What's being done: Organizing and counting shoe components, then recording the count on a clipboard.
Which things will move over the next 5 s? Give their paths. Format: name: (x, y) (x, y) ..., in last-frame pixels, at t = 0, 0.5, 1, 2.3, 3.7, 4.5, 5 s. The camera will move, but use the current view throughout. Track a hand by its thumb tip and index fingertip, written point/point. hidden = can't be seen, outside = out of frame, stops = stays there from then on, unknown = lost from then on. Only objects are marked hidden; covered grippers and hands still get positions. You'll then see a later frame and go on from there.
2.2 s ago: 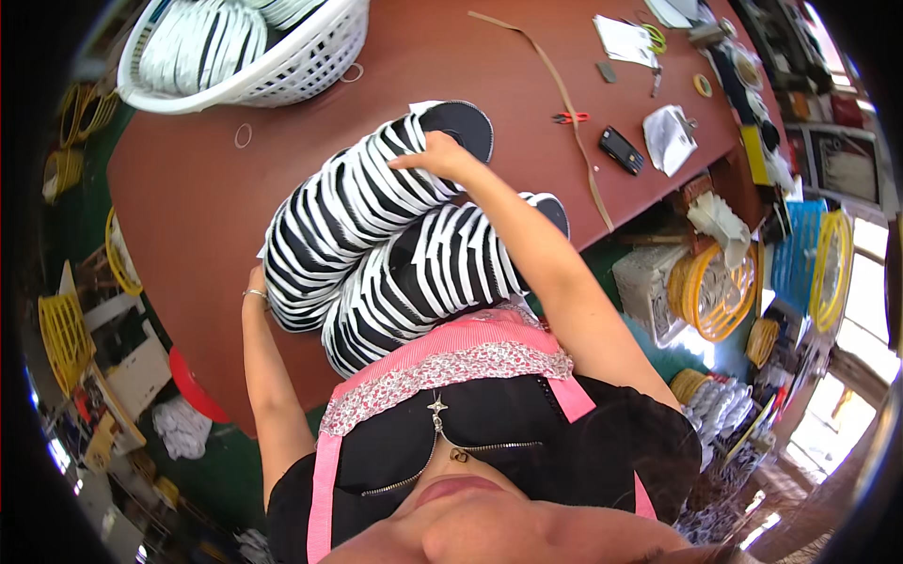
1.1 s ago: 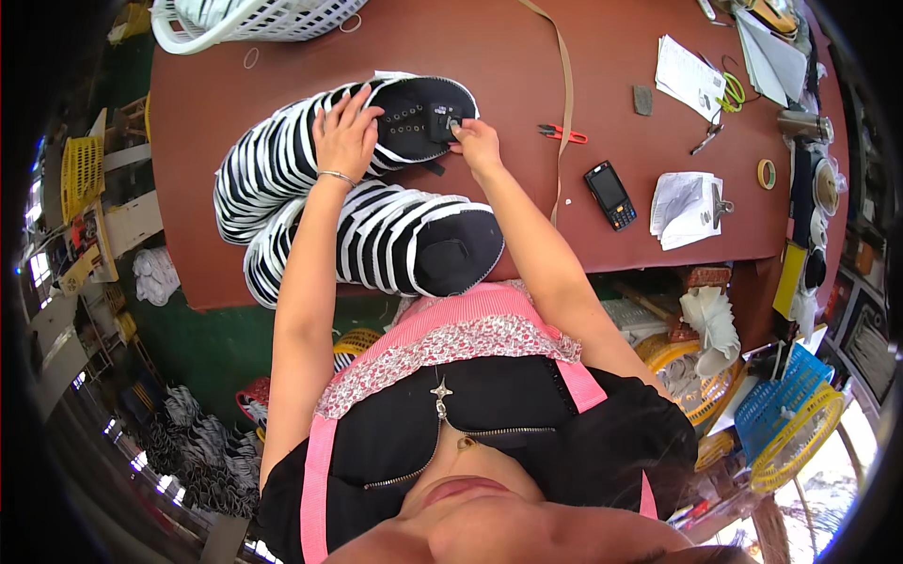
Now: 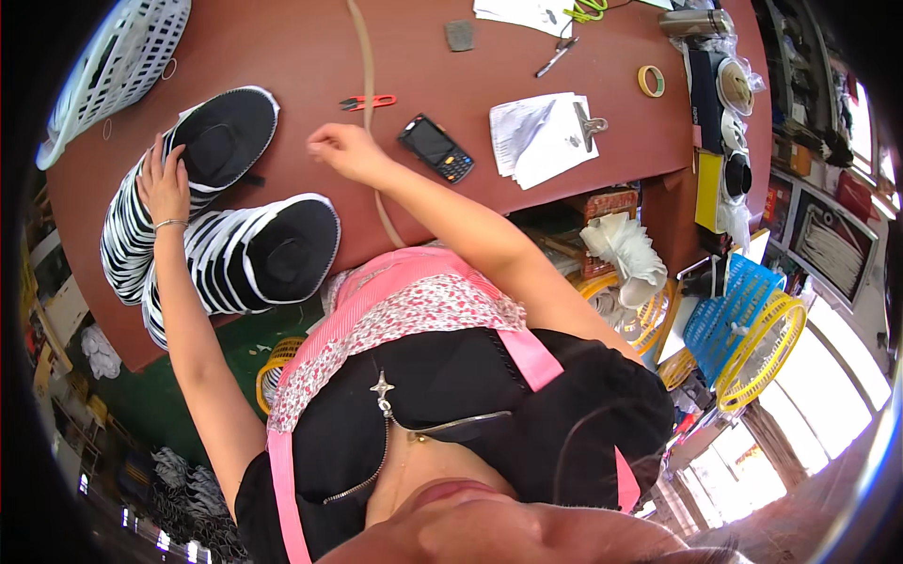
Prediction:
clipboard with papers: (543, 138) (526, 137) (507, 119) (508, 118) (510, 115) (511, 115) hidden
pen: (556, 56) (556, 56) (557, 61) (528, 113) stops
left hand: (180, 159)/(180, 142) (503, 190)/(519, 167) (479, 159)/(479, 133) (472, 163)/(475, 118) stops
right hand: (314, 147)/(316, 139) (563, 120)/(581, 111) (556, 64)/(551, 50) (489, 111)/(496, 112) stops

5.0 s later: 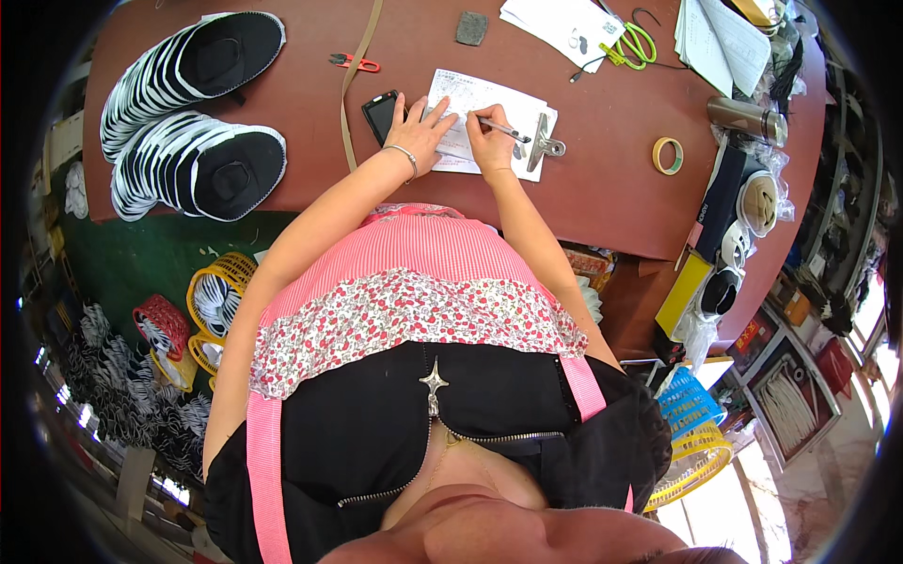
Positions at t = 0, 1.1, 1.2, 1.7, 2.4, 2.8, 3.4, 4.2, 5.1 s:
long stack of black-and-white shoe uppers: (172, 75) (172, 75) (172, 75) (172, 75) (172, 75) (163, 77) (190, 66) (161, 79) (158, 83)
second long stack of black-and-white shoe uppers: (190, 165) (190, 165) (190, 165) (175, 152) (176, 149) (198, 159) stops
pen: (502, 130) (644, 114) stops
black shoe upper with white trim: (231, 55) (231, 55) (231, 55) (231, 55) (231, 55) (244, 36) (253, 43) (257, 55) (243, 57)
right hand: (467, 116)/(476, 119) (665, 408)/(654, 414) (666, 414)/(654, 421) outside (242, 54)/(248, 49) (224, 32)/(248, 29) (233, 38)/(244, 52) (237, 66)/(256, 53) (216, 66)/(225, 64)

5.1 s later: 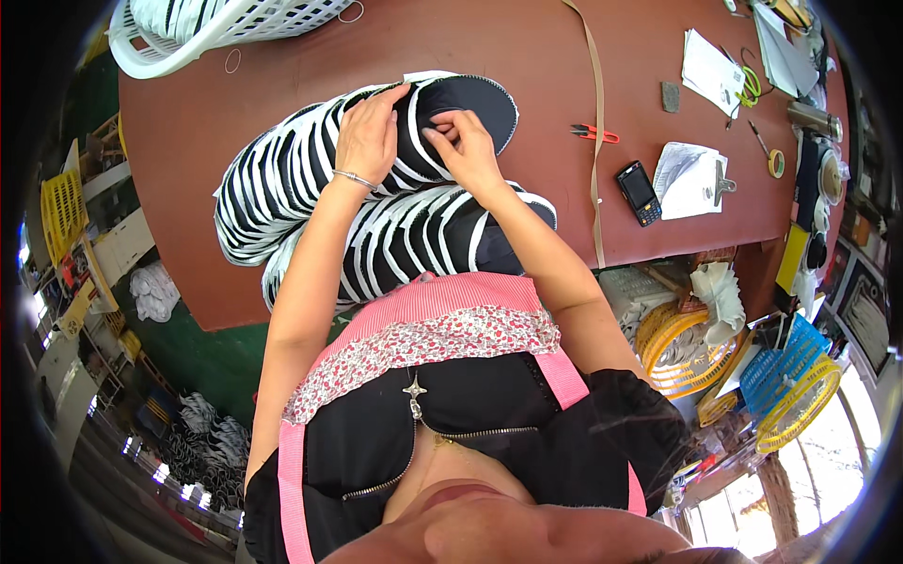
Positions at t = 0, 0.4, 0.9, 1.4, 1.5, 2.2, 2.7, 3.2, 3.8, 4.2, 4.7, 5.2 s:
long stack of black-and-white shoe uppers: (322, 155) (319, 151) (315, 156) (313, 156) (308, 159) (313, 159) (313, 155) (312, 156) (289, 166) stops
black shoe upper with white trim: (468, 120) (471, 119) (477, 122) (570, 45) (563, 35) (569, 40) (569, 40) (587, 33) (604, 33) stops
black shoe upper with white trim: hidden hidden hidden (441, 123) (441, 123) (444, 126) (441, 124) (442, 125) (433, 83) (411, 10) stops
black shoe upper with white trim: hidden hidden hidden hidden hidden hidden hidden hidden (390, 134) (390, 134) (415, 128) (413, 122)
left hand: (389, 113)/(403, 87) (406, 125)/(407, 90) (422, 133)/(409, 92) (414, 126)/(399, 88) (399, 121)/(395, 88) (397, 117)/(405, 96) (381, 121)/(394, 90) (383, 122)/(395, 95) (367, 128)/(363, 107) (379, 130)/(367, 109) (376, 126)/(367, 108) (367, 121)/(368, 108)
right hand: (430, 129)/(434, 126) (428, 149)/(444, 118) (468, 133)/(474, 116) (584, 40)/(593, 26) (553, 35)/(567, 24) (479, 118)/(480, 115) (425, 143)/(419, 130) (565, 64)/(583, 48) (425, 105)/(447, 111) (391, 118)/(412, 98) (466, 111)/(458, 112) (393, 163)/(396, 146)

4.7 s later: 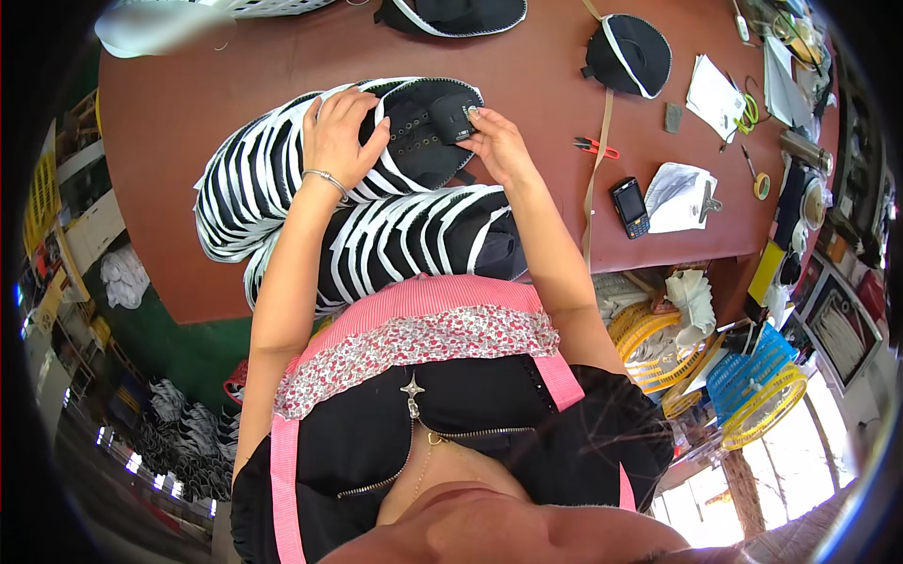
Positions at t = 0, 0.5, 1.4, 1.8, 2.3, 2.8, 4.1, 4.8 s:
long stack of black-and-white shoe uppers: (289, 155) (289, 155) (271, 164) (271, 168) (272, 166) (267, 168) (262, 175) (257, 181)
black shoe upper with white trim: (429, 131) (433, 127) (471, 7) (471, 7) hidden hidden hidden hidden
black shoe upper with white trim: hidden hidden (413, 129) (412, 129) outside (494, 5) hidden hidden
black shoe upper with white trim: hidden hidden hidden hidden (398, 126) (407, 123) outside outside
left hand: (383, 122)/(374, 101) (373, 115)/(374, 100) (352, 120)/(357, 101) (348, 119)/(353, 107) (344, 107)/(353, 86) (350, 122)/(357, 96) (331, 120)/(330, 97) (320, 124)/(326, 102)
right hand: (473, 112)/(465, 111) (399, 163)/(403, 145) (412, 137)/(417, 123) (421, 137)/(420, 111) (467, 9)/outside (396, 140)/(404, 120) (362, 168)/(370, 134) (383, 177)/(384, 169)

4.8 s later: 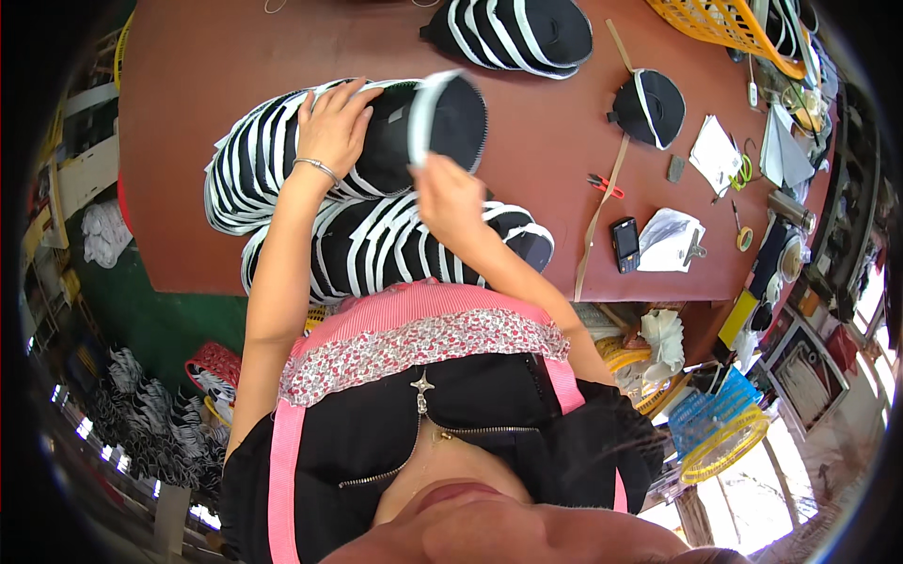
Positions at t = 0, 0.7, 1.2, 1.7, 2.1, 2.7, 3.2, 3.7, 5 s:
black shoe upper with white trim: (440, 124) (565, 29) (565, 29) hidden hidden hidden hidden hidden hidden
black shoe upper with white trim: hidden (413, 126) (411, 126) (675, 46) (580, 23) (580, 23) (580, 23) hidden hidden
black shoe upper with white trim: hidden hidden hidden (401, 122) (401, 122) (409, 121) (403, 132) (698, 66) hidden
left hand: (368, 108)/(378, 88) (355, 102)/(368, 81) (352, 98)/(364, 79) (356, 92)/(365, 76) (358, 96)/(365, 80) (362, 94)/(367, 77) (360, 103)/(372, 79) (343, 119)/(358, 86) (346, 105)/(356, 82)
right hand: (424, 173)/(427, 166) (381, 146)/(394, 129) (401, 134)/(404, 119) (600, 34)/(607, 34) (381, 130)/(401, 110) (373, 155)/(392, 117) (411, 130)/(424, 113) (604, 30)/(624, 36) (359, 176)/(367, 159)

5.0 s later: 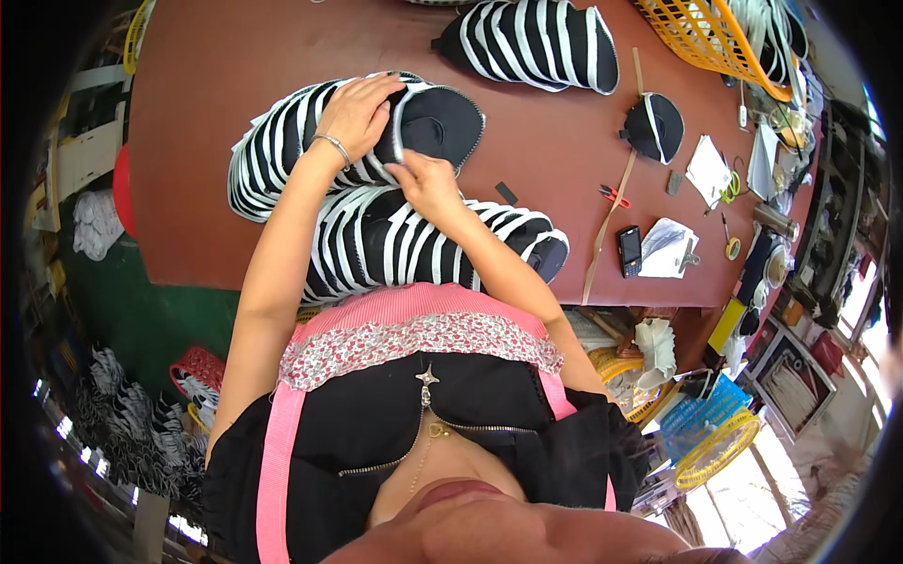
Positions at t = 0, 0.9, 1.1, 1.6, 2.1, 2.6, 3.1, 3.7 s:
black shoe upper with white trim: (437, 130) (599, 53) (599, 53) (599, 53) hidden hidden hidden hidden
black shoe upper with white trim: hidden (421, 119) (418, 127) (425, 117) (597, 47) (609, 46) (609, 46) hidden
black shoe upper with white trim: hidden hidden hidden hidden (394, 123) (405, 117) (404, 120) (613, 48)
left hand: (382, 104)/(393, 83) (364, 114)/(351, 95) (361, 110)/(349, 93) (360, 110)/(349, 93) (360, 106)/(351, 91) (362, 104)/(356, 94) (358, 101)/(356, 95) (348, 100)/(351, 81)
right hand: (391, 172)/(400, 157) (392, 139)/(404, 125) (452, 117)/(451, 113) (414, 159)/(418, 144) (597, 37)/(606, 33) (386, 132)/(399, 112) (384, 149)/(397, 129) (609, 29)/(603, 33)

